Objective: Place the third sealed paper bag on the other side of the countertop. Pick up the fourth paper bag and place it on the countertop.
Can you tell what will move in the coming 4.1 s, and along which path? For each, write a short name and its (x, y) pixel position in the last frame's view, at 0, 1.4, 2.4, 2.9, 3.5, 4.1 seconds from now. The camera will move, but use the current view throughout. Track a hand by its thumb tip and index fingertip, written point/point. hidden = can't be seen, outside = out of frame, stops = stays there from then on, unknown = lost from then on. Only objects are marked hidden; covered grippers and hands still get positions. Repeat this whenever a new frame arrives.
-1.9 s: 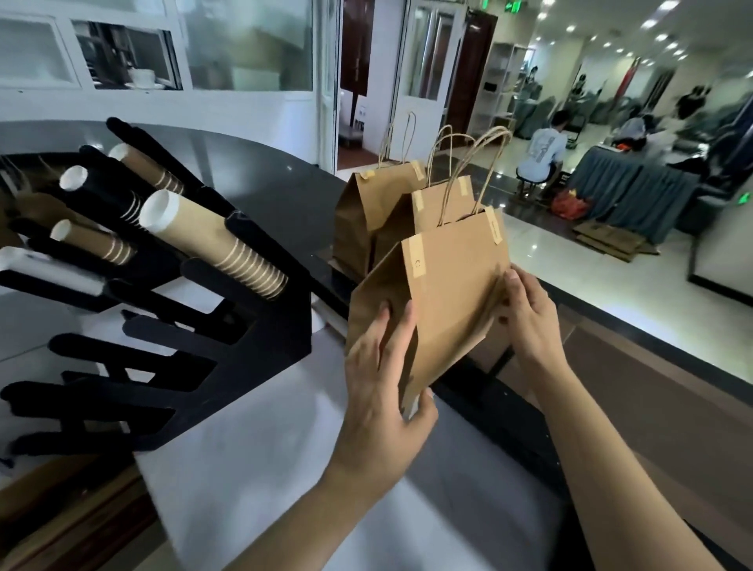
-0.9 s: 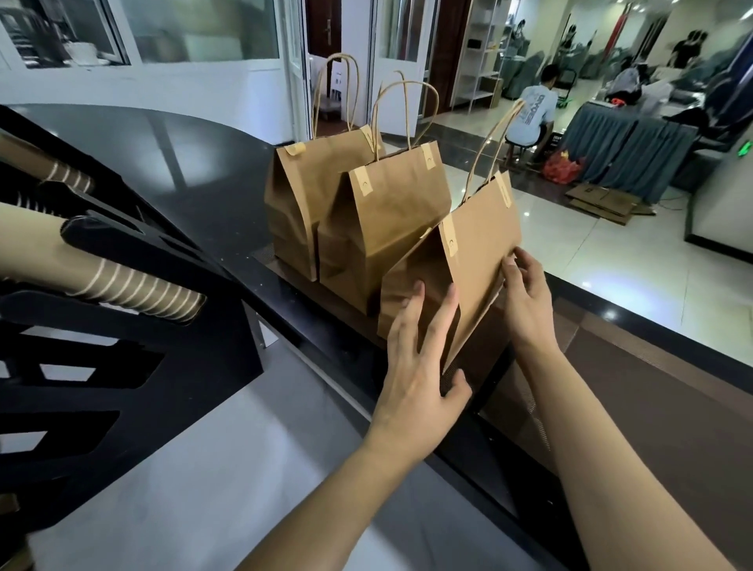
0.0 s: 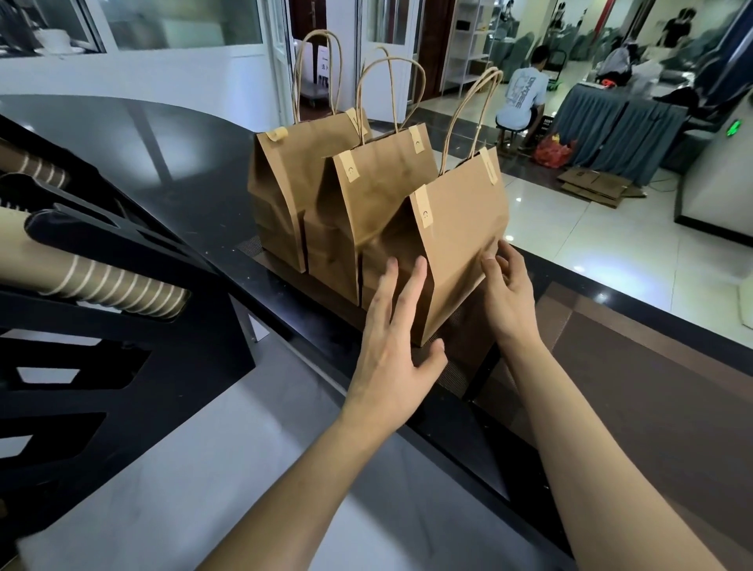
sealed brown paper bag: (438, 250) (433, 332) (433, 332) hidden hidden hidden
left hand: (437, 343)/(418, 260) outside/(468, 498) unknown
right hand: (487, 254)/(500, 240) outside/(595, 509) unknown

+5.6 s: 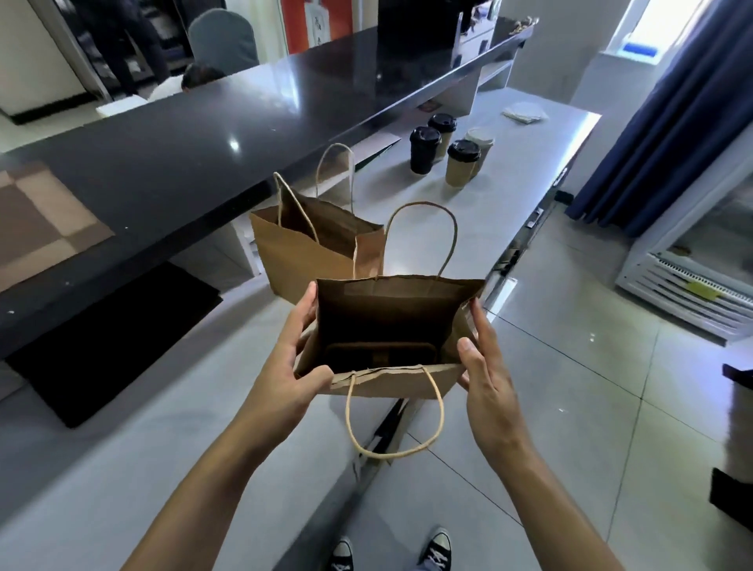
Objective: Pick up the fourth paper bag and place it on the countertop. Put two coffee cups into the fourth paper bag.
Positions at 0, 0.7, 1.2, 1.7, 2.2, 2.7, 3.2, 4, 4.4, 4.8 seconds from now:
open brown paper bag: (388, 336) (570, 313) (611, 256) (611, 197) (592, 162) (570, 154) (540, 146) (531, 136) (523, 144) (534, 134)
left hand: (339, 374)/(325, 282) (536, 337)/(535, 256) (584, 257)/(592, 194) (588, 192)/(594, 139) (585, 160)/(575, 113) (568, 166)/(554, 123) (554, 151)/(522, 122) (533, 124)/(527, 114) (534, 142)/(521, 116) (548, 142)/(514, 119)
right hand: (468, 337)/(478, 299) (667, 316)/(664, 281) (694, 250)/(693, 225) (676, 185)/(675, 168) (647, 144)/(640, 129) (621, 123)/(608, 109) (579, 112)/(563, 99) (554, 98)/(542, 83) (548, 98)/(541, 79) (557, 84)/(559, 76)

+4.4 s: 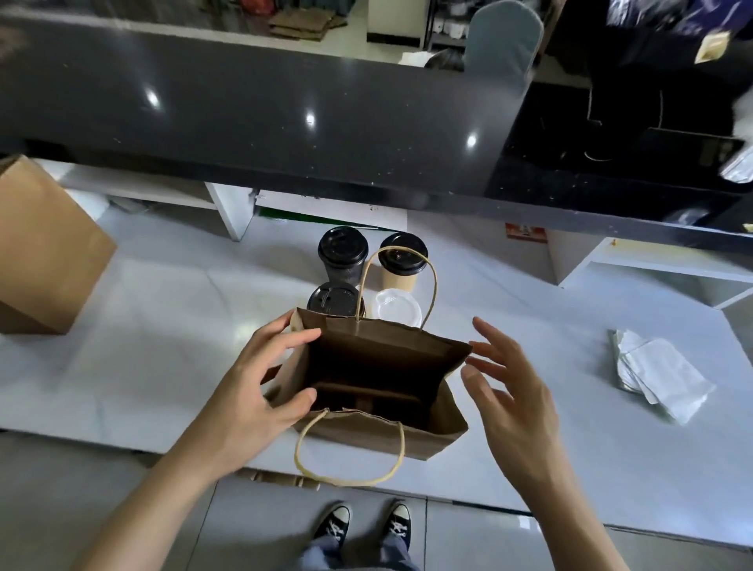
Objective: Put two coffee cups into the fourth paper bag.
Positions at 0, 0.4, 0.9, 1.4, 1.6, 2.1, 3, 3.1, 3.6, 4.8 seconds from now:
open brown paper bag: (376, 383) (381, 390) (378, 388) (379, 386) (376, 386) (376, 387) (382, 386) (385, 385) (379, 393) (350, 405)
cardboard cup holder tray: (367, 400) (367, 400) (344, 408) (351, 401) (349, 396) (347, 398) (325, 406) (327, 408) (325, 449) (325, 449)
left hand: (309, 395)/(320, 336) (329, 424)/(310, 327) (336, 430)/(309, 324) (336, 435)/(311, 326) (335, 435)/(312, 326) (333, 435)/(307, 325) (342, 440)/(305, 324) (343, 441)/(307, 325) (338, 437)/(297, 321) (312, 450)/(254, 336)
right hand: (468, 371)/(473, 325) (467, 364)/(464, 352) (379, 409)/(358, 406) (394, 420)/(382, 415) (399, 414)/(386, 411) (400, 407)/(388, 405) (356, 389)/(350, 382) (361, 391)/(354, 383) (365, 401)/(356, 386) (380, 338)/(395, 284)

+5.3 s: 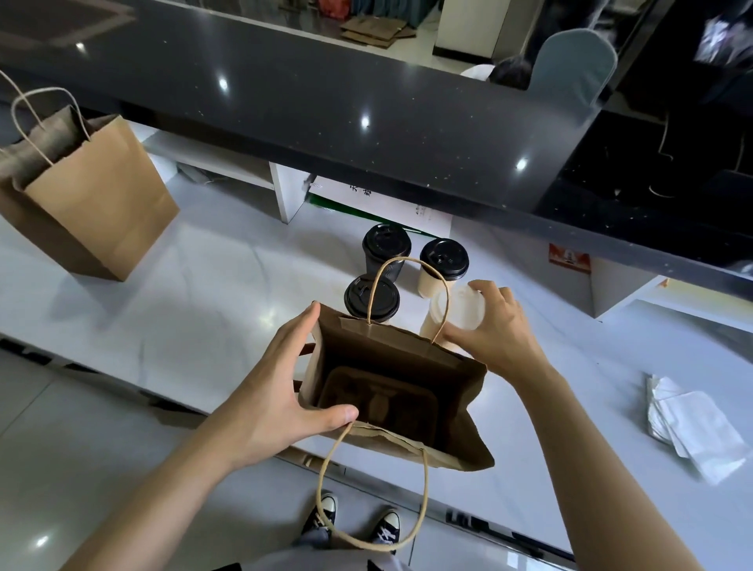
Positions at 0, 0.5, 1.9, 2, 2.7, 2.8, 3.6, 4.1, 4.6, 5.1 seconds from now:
open brown paper bag: (394, 389) (412, 384) (411, 389) (411, 389) (413, 382) (414, 381) (417, 388) (420, 386) stops
brown coffee cup with white lid: (453, 313) (538, 291) (366, 372) (363, 378) (349, 387) (349, 384) (372, 380) stops
left hand: (353, 416)/(318, 302) (375, 410)/(343, 297) (375, 422)/(341, 298) (375, 422)/(341, 298) (372, 420)/(340, 297) (373, 418)/(339, 296) (374, 417)/(340, 297) (375, 413)/(340, 295) (378, 416)/(336, 297) (383, 419)/(343, 298)
right hand: (439, 328)/(469, 287) (557, 304)/(580, 251) (375, 408)/(359, 329) (367, 407)/(350, 334) (362, 392)/(341, 356) (363, 395)/(341, 356) (475, 355)/(462, 350) (481, 303)/(477, 297) (425, 274)/(457, 232) (436, 287)/(469, 250)

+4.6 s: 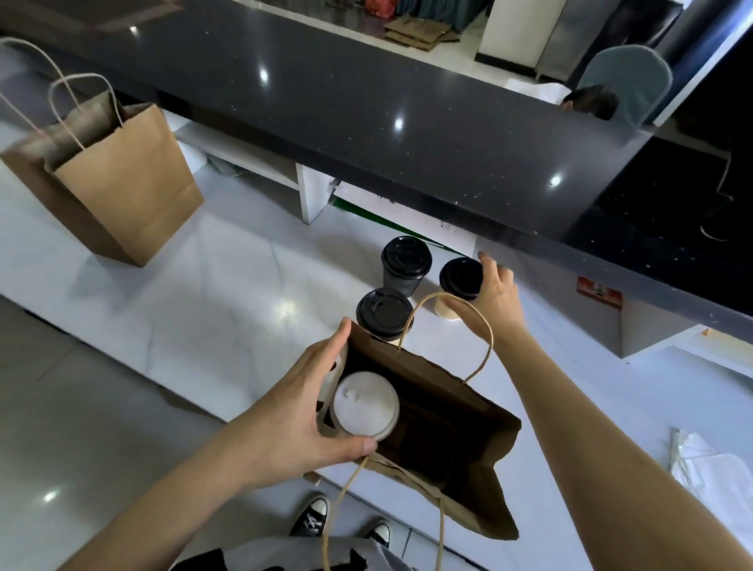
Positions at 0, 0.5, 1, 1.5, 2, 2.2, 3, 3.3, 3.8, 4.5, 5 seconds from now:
open brown paper bag: (421, 424) (426, 422) (433, 422) (430, 425) (423, 428) (429, 430) (433, 435) (433, 436) (431, 433) (441, 440) (533, 459)
brown coffee cup with black lid: (459, 286) (465, 300) (559, 349) (602, 436) (465, 437) (482, 441) (447, 448) (444, 447) (439, 447) (507, 463) (507, 463)
left hand: (375, 450)/(346, 317) (380, 455)/(352, 318) (381, 460)/(362, 319) (388, 462)/(367, 318) (390, 472)/(374, 328) (388, 473)/(376, 332) (388, 476)/(373, 328) (388, 478)/(375, 331) (385, 478)/(376, 329) (397, 472)/(400, 322) (481, 484)/(485, 332)
right hand: (442, 294)/(481, 254) (453, 309)/(492, 273) (549, 361)/(611, 321) (626, 498)/(663, 377) (450, 493)/(481, 388) (470, 496)/(482, 393) (464, 467)/(442, 403) (465, 446)/(446, 403) (461, 444)/(445, 398) (527, 481)/(526, 471) (620, 521)/(624, 480)

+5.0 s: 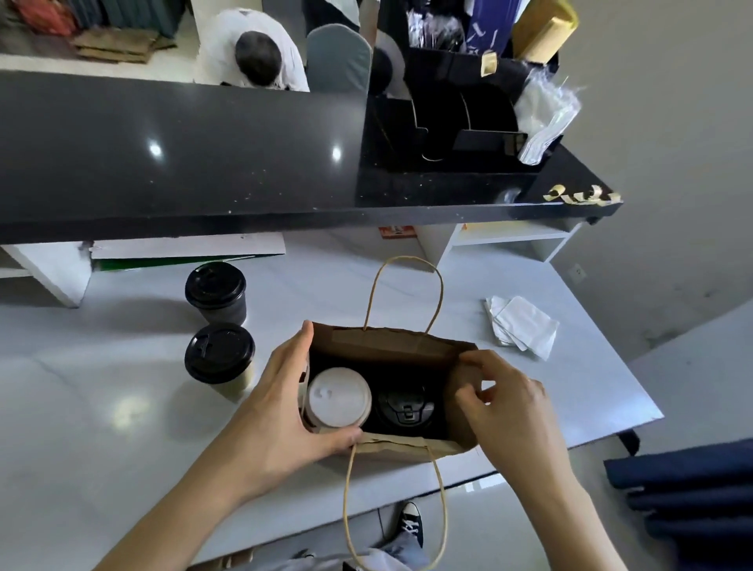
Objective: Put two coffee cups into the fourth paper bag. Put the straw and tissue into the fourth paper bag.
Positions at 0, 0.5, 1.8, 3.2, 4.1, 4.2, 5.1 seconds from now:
open brown paper bag: (392, 392) (473, 345) (552, 323) hidden hidden hidden hidden
wrapped black straws: hidden hidden hidden (453, 17) (431, 22) (426, 24) outside
left hand: (363, 442)/(308, 316) (468, 382)/(401, 283) (501, 310)/(497, 269) (458, 49)/(454, 33) (445, 55)/(447, 37) (442, 55)/(445, 37) (492, 3)/outside
right hand: (466, 390)/(456, 361) (533, 339)/(519, 318) (583, 275)/(595, 268) (450, 26)/(451, 29) (431, 34)/(436, 38) (428, 36)/(431, 38) outside

